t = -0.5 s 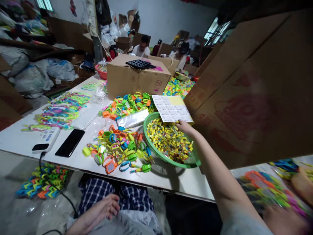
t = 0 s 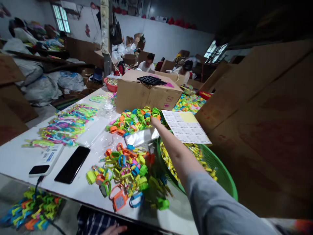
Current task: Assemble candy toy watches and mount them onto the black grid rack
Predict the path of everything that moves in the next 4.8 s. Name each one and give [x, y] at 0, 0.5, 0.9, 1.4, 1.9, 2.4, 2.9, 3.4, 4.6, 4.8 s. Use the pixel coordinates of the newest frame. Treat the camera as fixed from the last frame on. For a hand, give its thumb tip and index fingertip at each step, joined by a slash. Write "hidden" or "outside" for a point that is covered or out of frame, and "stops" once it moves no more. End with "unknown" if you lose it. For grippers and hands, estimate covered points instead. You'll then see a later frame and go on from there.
green toy watch: hidden [130, 149] [132, 232] outside outside outside [128, 169] hidden hidden hidden
yellow candy stick: hidden hidden [173, 234] outside outside outside [137, 165] hidden hidden hidden
right hand: [149, 123]/[151, 123] [139, 153]/[134, 151] outside/[165, 227] outside outside outside [188, 154]/[186, 151] [176, 150]/[179, 148] [151, 119]/[151, 115] [137, 171]/[134, 170]

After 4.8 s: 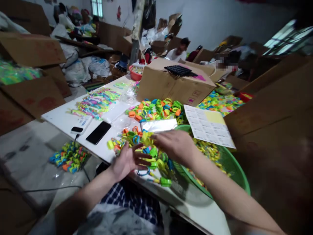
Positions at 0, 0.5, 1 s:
yellow toy watch: [147, 138] [132, 187] [139, 195]
left hand: [130, 143]/[146, 153] [142, 187]/[138, 179] [151, 200]/[145, 191]
right hand: [153, 142]/[151, 141] [152, 198]/[155, 193] [157, 194]/[153, 184]

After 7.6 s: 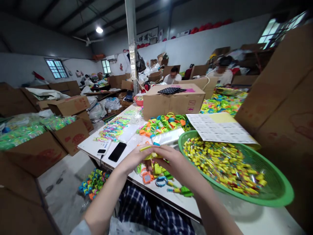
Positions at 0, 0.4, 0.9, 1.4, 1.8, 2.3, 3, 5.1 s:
yellow toy watch: [146, 152] [148, 150] [150, 150] [156, 154] [157, 161] [157, 169] [162, 197] hidden
yellow candy stick: hidden [165, 149] [165, 148] [174, 150] [177, 157] [177, 161] [186, 202] hidden
left hand: [153, 149]/[158, 148] [157, 155]/[154, 144] [161, 153]/[154, 145] [168, 159]/[162, 150] [162, 165]/[164, 154] [167, 167]/[165, 160] [175, 208]/[166, 184] unknown
right hand: [155, 160]/[149, 155] [162, 152]/[164, 149] [165, 146]/[164, 148] [170, 150]/[171, 151] [170, 159]/[176, 155] [170, 163]/[179, 158] [177, 198]/[168, 198] [211, 146]/[208, 144]

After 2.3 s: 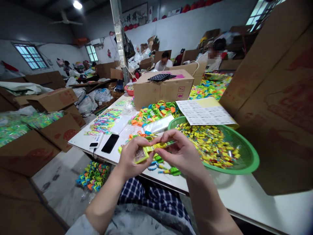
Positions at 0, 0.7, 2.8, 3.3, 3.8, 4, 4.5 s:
yellow toy watch: [143, 155] [149, 181] hidden hidden hidden hidden hidden
yellow candy stick: [161, 146] [170, 181] hidden hidden hidden hidden hidden
green toy watch: hidden hidden hidden hidden [156, 124] [150, 169] [164, 196]
left hand: [153, 153]/[150, 146] [161, 188]/[153, 168] unknown
right hand: [155, 149]/[163, 143] [162, 180]/[155, 180] [197, 129]/[195, 128] [159, 114]/[161, 113] [156, 122]/[154, 121] [156, 167]/[149, 162] [191, 205]/[183, 183]

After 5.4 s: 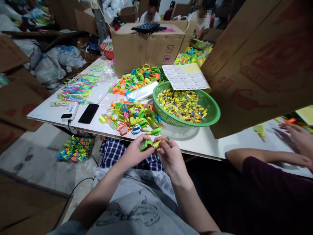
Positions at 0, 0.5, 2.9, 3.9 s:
orange toy watch: hidden hidden [130, 89] [139, 141]
left hand: [155, 148]/[151, 142] [153, 148]/[150, 145] [124, 142]/[121, 130] [143, 140]/[144, 139]
right hand: [161, 141]/[158, 141] [159, 142]/[159, 142] [130, 90]/[135, 92] [154, 138]/[148, 133]

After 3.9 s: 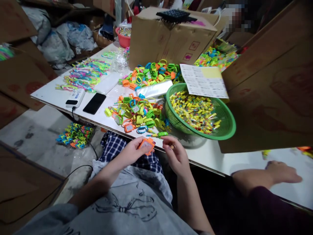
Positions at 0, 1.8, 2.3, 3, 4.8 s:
orange toy watch: [147, 146] [131, 143] [135, 135] [140, 140] hidden
yellow candy stick: hidden hidden [191, 105] [154, 137] hidden
left hand: [154, 146]/[152, 143] [139, 143]/[134, 141] [142, 136]/[138, 132] [148, 142]/[146, 138] unknown
right hand: [165, 145]/[159, 138] [179, 104]/[180, 102] [182, 105]/[183, 103] [152, 139]/[151, 136] [150, 107]/[149, 103]

